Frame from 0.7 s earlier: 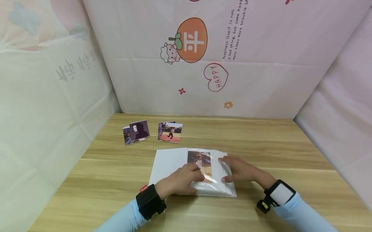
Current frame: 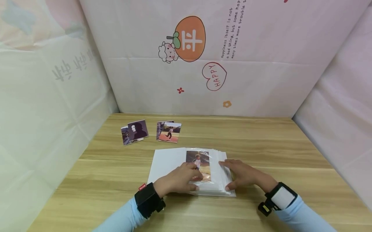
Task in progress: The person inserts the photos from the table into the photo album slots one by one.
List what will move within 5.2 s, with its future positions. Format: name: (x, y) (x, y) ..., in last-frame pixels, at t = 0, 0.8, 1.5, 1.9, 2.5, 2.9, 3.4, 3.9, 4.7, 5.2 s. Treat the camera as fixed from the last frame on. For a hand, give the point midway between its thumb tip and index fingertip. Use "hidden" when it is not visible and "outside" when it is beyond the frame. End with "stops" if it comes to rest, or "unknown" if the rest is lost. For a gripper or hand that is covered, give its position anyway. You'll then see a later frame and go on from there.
photo of a child: (198, 166) (198, 166) (198, 165) (197, 161) (194, 154) hidden hidden hidden hidden hidden
left hand: (204, 185) (209, 183) (219, 183) (216, 175) (203, 170) (184, 167) (173, 167) (164, 171) (161, 180) (160, 182)

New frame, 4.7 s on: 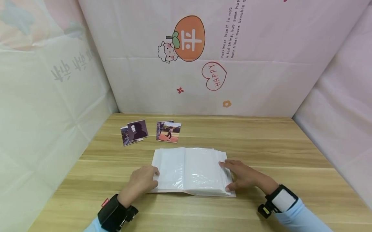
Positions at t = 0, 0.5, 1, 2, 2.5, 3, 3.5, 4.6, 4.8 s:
photo of a runner on a track: (170, 133) (170, 133) (170, 133) (170, 133) (171, 133) (166, 138) stops
left hand: (160, 180) (159, 182) (161, 180) (168, 143) (167, 147) (161, 147) (156, 145) (156, 146) (153, 144)

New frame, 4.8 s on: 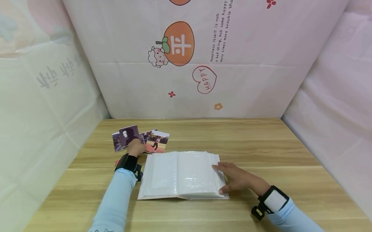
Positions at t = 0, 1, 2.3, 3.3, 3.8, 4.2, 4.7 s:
photo of a runner on a track: (157, 142) (160, 131) (192, 146) (198, 154) (203, 161) (202, 162) (205, 160)
left hand: (146, 148) (153, 140) (183, 158) (188, 165) (191, 171) (191, 173) (189, 173)
right hand: (220, 178) (220, 177) (219, 177) (219, 150) (218, 150) (217, 152) (220, 150)

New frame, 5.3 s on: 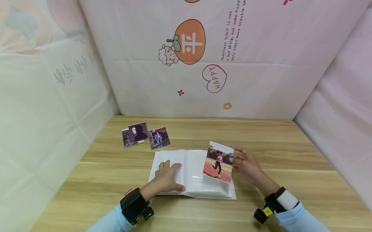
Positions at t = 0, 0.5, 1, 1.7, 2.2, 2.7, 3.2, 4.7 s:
photo of a runner on a track: (219, 162) (217, 163) (212, 160) (199, 139) (194, 130) (187, 130) (181, 132) (178, 139)
left hand: (187, 177) (185, 178) (184, 182) (185, 182) (185, 181) (185, 180) (185, 180) (179, 182)
right hand: (234, 153) (233, 153) (229, 151) (216, 136) (210, 130) (203, 128) (196, 129) (190, 131)

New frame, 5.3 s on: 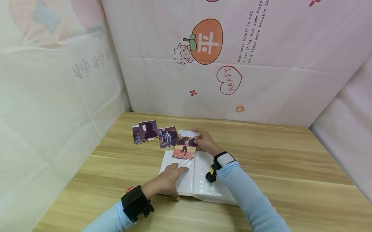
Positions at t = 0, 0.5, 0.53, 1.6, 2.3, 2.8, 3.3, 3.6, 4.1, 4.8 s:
photo of a runner on a track: (186, 145) (184, 149) (184, 149) (181, 158) (179, 164) (179, 167) (179, 170) stops
right hand: (197, 136) (195, 140) (195, 140) (191, 147) (191, 151) (190, 154) (190, 155) (190, 155) (191, 153) (211, 168)

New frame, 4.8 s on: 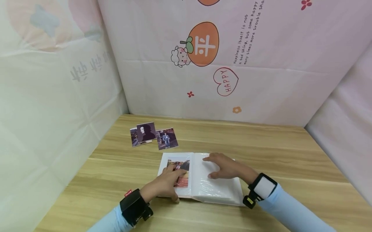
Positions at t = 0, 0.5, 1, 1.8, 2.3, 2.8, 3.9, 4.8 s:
dark portrait photo: (146, 132) (146, 132) (146, 132) (146, 132) (146, 132) (148, 135) (145, 146) (145, 146)
left hand: (187, 187) (186, 186) (186, 187) (175, 157) (155, 141) (149, 147) (144, 152) (145, 149)
right hand: (210, 168) (222, 176) stops

